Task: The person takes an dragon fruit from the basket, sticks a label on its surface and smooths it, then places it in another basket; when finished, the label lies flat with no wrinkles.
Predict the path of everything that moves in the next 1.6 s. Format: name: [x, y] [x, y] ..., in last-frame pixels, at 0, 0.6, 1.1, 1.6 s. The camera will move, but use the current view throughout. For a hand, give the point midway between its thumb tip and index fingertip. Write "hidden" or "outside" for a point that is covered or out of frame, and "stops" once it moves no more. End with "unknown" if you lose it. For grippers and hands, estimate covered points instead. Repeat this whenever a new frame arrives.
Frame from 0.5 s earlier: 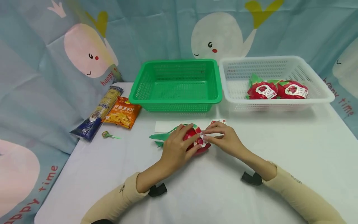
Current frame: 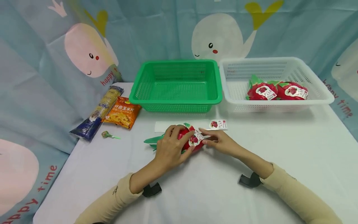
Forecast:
left hand: [190, 139] [190, 140] [163, 117] unknown
right hand: [196, 136] [194, 137] [182, 135] unknown

